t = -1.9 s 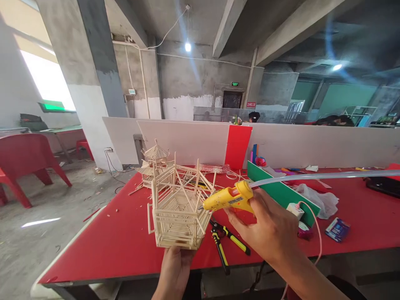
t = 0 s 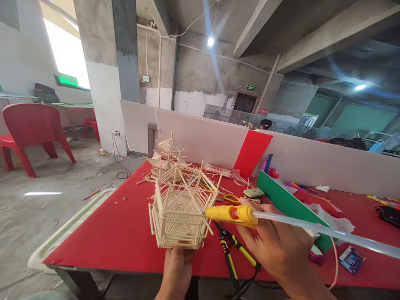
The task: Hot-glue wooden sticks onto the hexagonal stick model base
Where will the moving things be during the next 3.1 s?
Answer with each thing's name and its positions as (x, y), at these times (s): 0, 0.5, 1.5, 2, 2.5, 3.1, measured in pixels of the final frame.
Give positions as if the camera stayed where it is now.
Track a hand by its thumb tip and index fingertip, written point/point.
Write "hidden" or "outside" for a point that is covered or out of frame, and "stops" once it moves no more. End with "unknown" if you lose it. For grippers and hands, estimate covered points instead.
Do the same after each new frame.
hexagonal wooden stick model: (181, 210) (182, 210) (175, 204) (178, 210) (180, 214) (183, 209)
yellow hot glue gun: (236, 215) (243, 211) (239, 213) (254, 223) (269, 238) (256, 228)
left hand: (192, 236)/(182, 223) (192, 234)/(183, 220) (185, 223)/(177, 215) (195, 228)/(190, 222) (197, 260)/(192, 233) (181, 238)/(189, 230)
right hand: (242, 214)/(242, 203) (249, 216)/(255, 211) (234, 221)/(245, 212) (247, 233)/(261, 231) (259, 249)/(274, 247) (251, 239)/(262, 238)

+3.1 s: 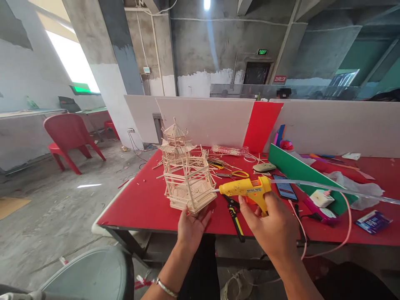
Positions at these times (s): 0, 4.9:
hexagonal wooden stick model: (189, 183) (169, 180)
yellow hot glue gun: (249, 189) (226, 168)
left hand: (190, 206)/(197, 200) (179, 201)/(176, 198)
right hand: (243, 198)/(254, 198) (240, 169)/(236, 166)

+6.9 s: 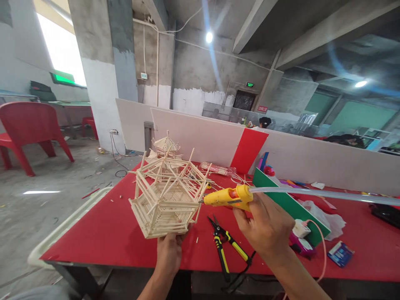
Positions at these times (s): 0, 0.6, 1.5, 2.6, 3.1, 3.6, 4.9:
hexagonal wooden stick model: (169, 198) (175, 203) (177, 205) (176, 209) (170, 214) (174, 214) (187, 205)
yellow hot glue gun: (231, 197) (230, 197) (229, 197) (232, 197) (234, 222) (235, 227) (228, 211)
left hand: (184, 225)/(174, 213) (186, 232)/(178, 216) (189, 234)/(181, 218) (187, 236)/(176, 221) (186, 232)/(181, 224) (198, 230)/(199, 230) (144, 231)/(139, 224)
right hand: (242, 201)/(243, 197) (240, 200)/(241, 198) (240, 201)/(240, 198) (226, 205)/(241, 199) (226, 236)/(238, 226) (224, 240)/(236, 233) (220, 220)/(229, 222)

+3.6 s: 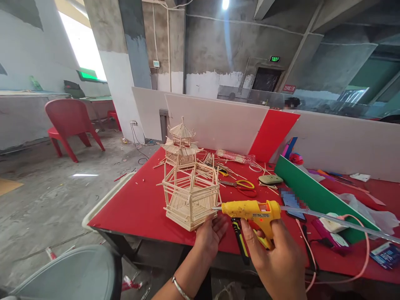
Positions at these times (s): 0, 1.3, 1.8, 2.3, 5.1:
hexagonal wooden stick model: (191, 197) (204, 188) (212, 190) (215, 189) hidden
yellow hot glue gun: (256, 212) (247, 196) (243, 192) (240, 188) (262, 211)
left hand: (214, 212)/(215, 212) (164, 210)/(159, 204) (176, 204)/(168, 197) (187, 199)/(176, 196) unknown
right hand: (243, 225)/(256, 219) (239, 205)/(248, 208) unknown

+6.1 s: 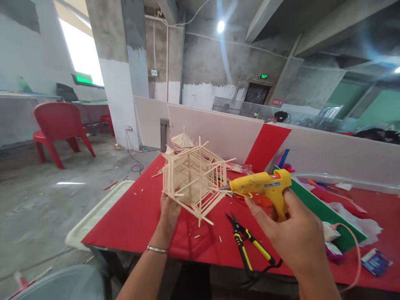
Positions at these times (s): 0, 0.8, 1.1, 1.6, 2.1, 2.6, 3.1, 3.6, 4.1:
hexagonal wooden stick model: (194, 181) (191, 183) (190, 183) (193, 180) (200, 180) (208, 182) (218, 184) (222, 185) (221, 186)
yellow hot glue gun: (264, 186) (249, 183) (244, 185) (246, 183) (253, 190) (260, 199) (271, 204) (274, 206) (276, 207)
left hand: (181, 186)/(178, 185) (176, 183)/(170, 184) (176, 183)/(170, 185) (180, 182)/(173, 178) (186, 180)/(179, 174) (195, 178)/(187, 172) (205, 178)/(197, 171) (207, 179)/(200, 170) (209, 179)/(202, 170)
right hand: (249, 201)/(269, 206) (251, 190)/(261, 186) (249, 191)/(255, 185) (252, 190)/(257, 183) (264, 199)/(265, 188) (272, 207)/(271, 196) (283, 213)/(283, 201) (288, 218)/(287, 205) (293, 219)/(290, 207)

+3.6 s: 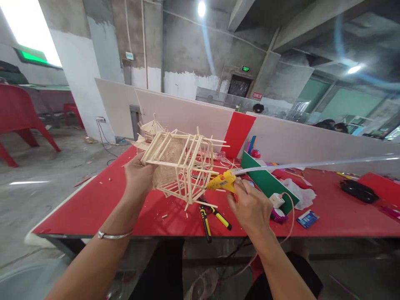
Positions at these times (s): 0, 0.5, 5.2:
hexagonal wooden stick model: (179, 167) (178, 167) (160, 178)
yellow hot glue gun: (223, 182) (225, 182) (211, 194)
left hand: (163, 161)/(158, 153) (164, 161)/(159, 154) (147, 195)/(143, 189)
right hand: (233, 190)/(233, 180) (236, 190)/(235, 180) (203, 202)/(222, 199)

